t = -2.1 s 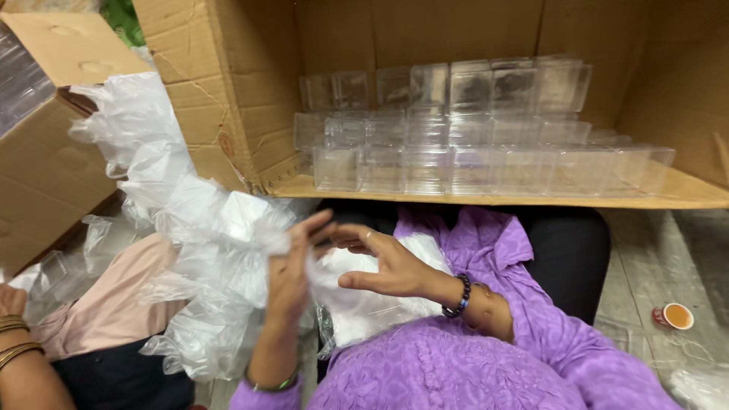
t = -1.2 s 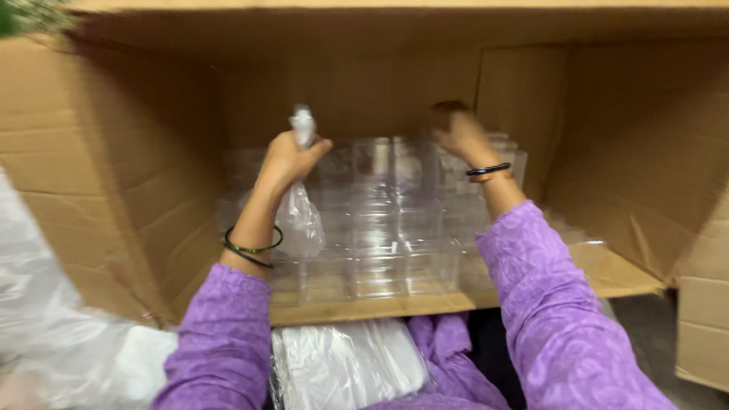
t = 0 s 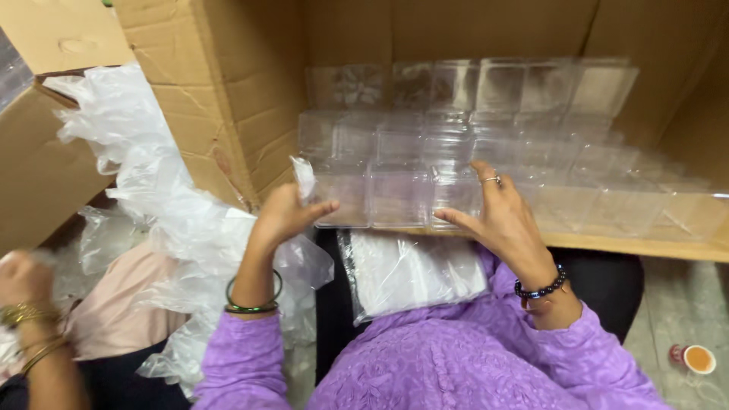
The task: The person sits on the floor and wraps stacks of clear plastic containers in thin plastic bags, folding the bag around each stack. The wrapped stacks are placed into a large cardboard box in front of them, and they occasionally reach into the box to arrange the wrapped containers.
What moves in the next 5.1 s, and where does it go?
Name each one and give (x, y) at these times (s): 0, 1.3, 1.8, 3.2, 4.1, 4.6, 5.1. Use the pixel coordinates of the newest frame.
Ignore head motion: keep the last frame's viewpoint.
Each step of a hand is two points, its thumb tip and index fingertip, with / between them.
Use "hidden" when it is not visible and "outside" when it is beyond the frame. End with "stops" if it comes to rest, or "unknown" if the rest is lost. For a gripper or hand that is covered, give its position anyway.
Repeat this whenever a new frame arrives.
bunch of thin plastic bags: (303, 248) (341, 246) (351, 257) (396, 309) (315, 242) (312, 259) (356, 296)
clear plastic container: (456, 196) (455, 200) (474, 221) (446, 249) (452, 203) stops
left hand: (337, 204)/(312, 201) (378, 235)/(369, 215) (403, 253)/(391, 216) (428, 274)/(398, 211) (335, 205)/(310, 189) (332, 231)/(313, 216) (377, 286)/(370, 288)
right hand: (440, 212)/(477, 157) (444, 236)/(441, 183) (460, 243)/(509, 172) (448, 274)/(465, 213) (433, 194)/(439, 146) (403, 203)/(396, 167) (446, 107)/(440, 69)

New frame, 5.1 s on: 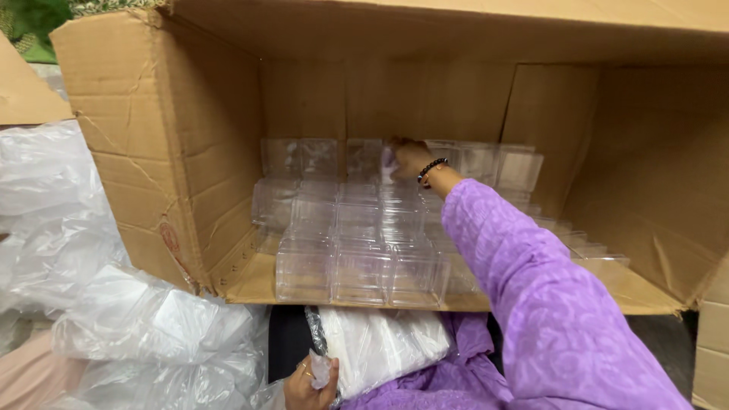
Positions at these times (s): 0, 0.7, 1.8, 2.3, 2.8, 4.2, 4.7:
bunch of thin plastic bags: (313, 374) (299, 386) (300, 379) (305, 369) (307, 370) (305, 360) (322, 334)
clear plastic container: (399, 163) (468, 275) stops
clear plastic container: hidden hidden (543, 248) (516, 165) (501, 161) (520, 161) (517, 164)
left hand: (336, 359)/(329, 363) (339, 362)/(330, 367) (330, 360)/(322, 365) (326, 354)/(319, 361) (326, 362)/(322, 370) (329, 349)/(324, 347) (339, 340)/(331, 338)
right hand: (394, 176)/(386, 143) (469, 292)/(471, 248) (568, 257)/(573, 220) (505, 175)/(523, 141) (473, 168)/(488, 136) (529, 180)/(562, 155) (506, 163)/(554, 128)

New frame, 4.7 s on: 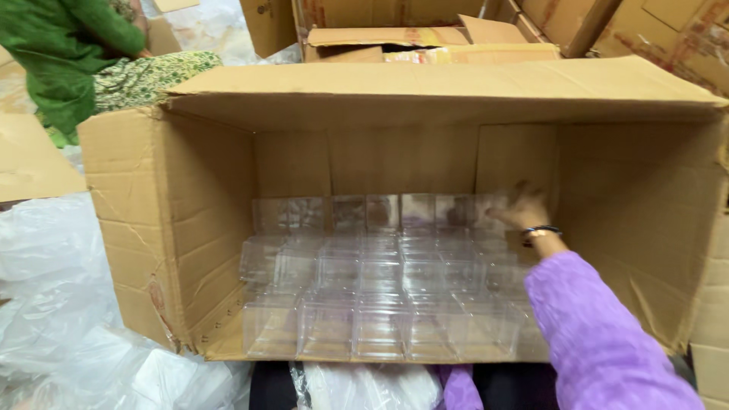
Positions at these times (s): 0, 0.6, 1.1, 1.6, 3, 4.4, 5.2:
bunch of thin plastic bags: (305, 399) (265, 406) outside outside outside (250, 377) (219, 357)
clear plastic container: (496, 213) (606, 384) outside outside outside (622, 340) (561, 316)
left hand: (323, 405)/(315, 403) (301, 403)/(295, 405) outside/(381, 343) outside/(373, 356) outside/(377, 379) (257, 317)/(237, 308) (266, 308)/(241, 296)
right hand: (486, 213)/(528, 178) (580, 398)/(620, 338) outside/(429, 360) outside/(415, 394) outside (613, 342)/(646, 324) (586, 287)/(580, 283)

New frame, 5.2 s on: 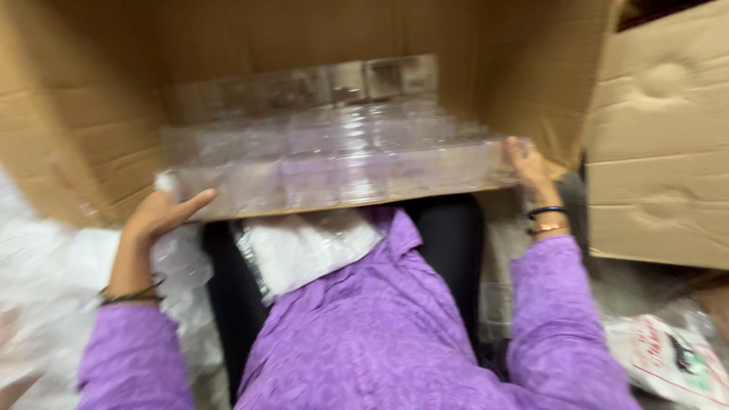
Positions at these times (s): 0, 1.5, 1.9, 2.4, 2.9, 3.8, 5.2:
bunch of thin plastic bags: (177, 245) (297, 257) (294, 259) (294, 264) (293, 266) (211, 210) (169, 353)
clear plastic container: (487, 163) (503, 167) stops
clear container in thin bag: hidden (211, 189) (211, 189) (211, 189) (211, 189) (217, 188) (102, 256)
left hand: (212, 195)/(187, 191) (274, 228)/(289, 217) (290, 232)/(291, 213) (297, 239)/(290, 223) (293, 229)/(302, 236) (196, 163)/(207, 176) (111, 296)/(125, 271)
right hand: (510, 135)/(510, 137) (317, 222)/(314, 211) (317, 235)/(323, 224) (318, 228)/(316, 223) (317, 218)/(315, 227) (255, 161)/(255, 158) (255, 290)/(250, 280)

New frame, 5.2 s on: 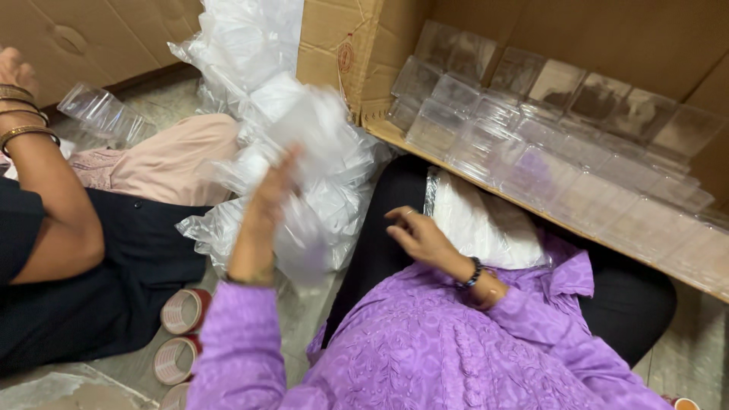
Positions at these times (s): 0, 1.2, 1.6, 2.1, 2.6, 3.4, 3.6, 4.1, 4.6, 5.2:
bunch of thin plastic bags: (298, 233) (421, 203) (425, 205) (436, 173) (405, 227) (332, 259) (254, 242) (393, 203) (459, 191) (454, 214)
clear container in thin bag: (310, 131) (289, 101) stops
clear container in thin bag: (479, 148) (479, 148) (479, 148) (467, 154) (419, 201) (340, 190) (264, 175) (274, 176) stops
left hand: (291, 165)/(302, 151) (433, 182)/(431, 178) (437, 183)/(435, 195) (440, 129)/(442, 129) (399, 157)/(402, 163) (314, 209)/(329, 205) (262, 176)/(252, 203) (364, 141)/(393, 129) (470, 172)/(475, 160) (470, 185)/(477, 196)
right hand: (390, 230)/(389, 219) (465, 189)/(461, 185) (465, 195)/(460, 198) (505, 161)/(512, 158) (466, 181)/(464, 187) (400, 243)/(397, 230) (407, 231)/(404, 227) (403, 207)/(405, 185) (493, 176)/(489, 176) (501, 195)/(496, 202)

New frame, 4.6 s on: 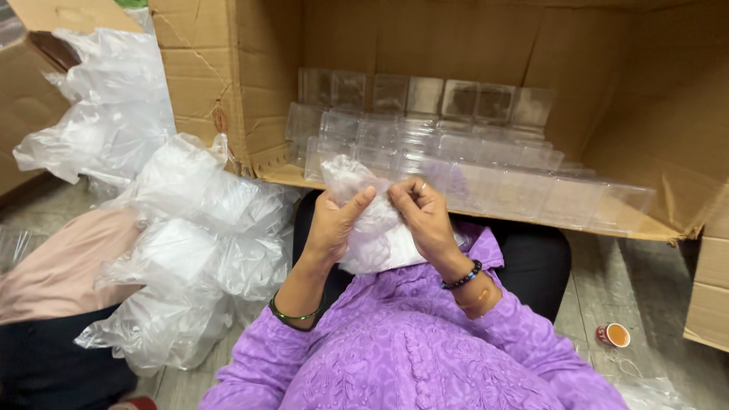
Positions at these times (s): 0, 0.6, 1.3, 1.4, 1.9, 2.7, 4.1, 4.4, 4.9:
bunch of thin plastic bags: (367, 211) (372, 232) (395, 190) (398, 190) (343, 255) (195, 319) (372, 246) (383, 261) (438, 206)
clear container in thin bag: (408, 177) (408, 177) (411, 180) (411, 181) (355, 246) (169, 264) (175, 253) stops
left hand: (368, 191)/(372, 179) (378, 202)/(388, 210) (392, 146)/(392, 142) (390, 150)/(393, 150) (329, 221)/(329, 236) (194, 256)/(180, 292) (369, 210)/(367, 207) (377, 215)/(388, 229) (436, 162)/(435, 163)
right hand: (391, 189)/(388, 190) (405, 203)/(403, 210) (441, 167)/(443, 159) (442, 167)/(442, 165) (378, 227)/(372, 224) (352, 255)/(350, 243) (400, 207)/(397, 210) (421, 219)/(417, 225) (489, 181)/(491, 170)

